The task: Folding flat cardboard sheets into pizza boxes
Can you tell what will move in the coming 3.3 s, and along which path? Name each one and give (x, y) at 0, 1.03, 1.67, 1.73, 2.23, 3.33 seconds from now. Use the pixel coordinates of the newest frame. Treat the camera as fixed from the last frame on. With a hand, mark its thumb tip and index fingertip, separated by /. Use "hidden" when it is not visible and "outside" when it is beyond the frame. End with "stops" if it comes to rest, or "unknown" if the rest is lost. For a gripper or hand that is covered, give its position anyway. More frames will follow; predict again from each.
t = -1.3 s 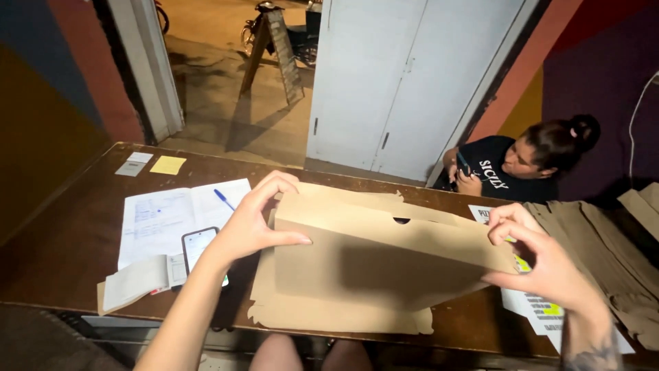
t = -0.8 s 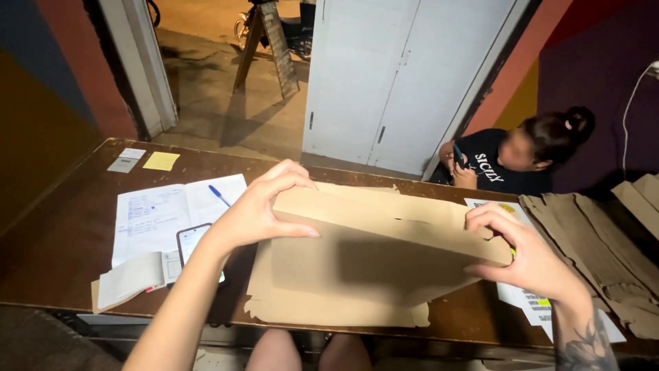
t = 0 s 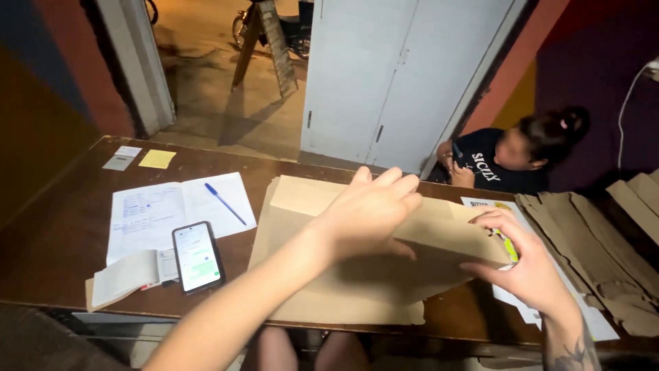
brown cardboard pizza box: (379, 247) (371, 248) (372, 248) (372, 248) (405, 217) (353, 221)
left hand: (412, 262)/(402, 212) (438, 283)/(457, 206) (452, 272)/(467, 230) (461, 272)/(470, 232) (398, 217)/(408, 143) (288, 208)/(247, 169)
right hand: (462, 266)/(472, 232) (470, 268)/(484, 239) (480, 271)/(510, 215) (469, 270)/(497, 212) (440, 227)/(454, 182) (429, 219)/(442, 211)

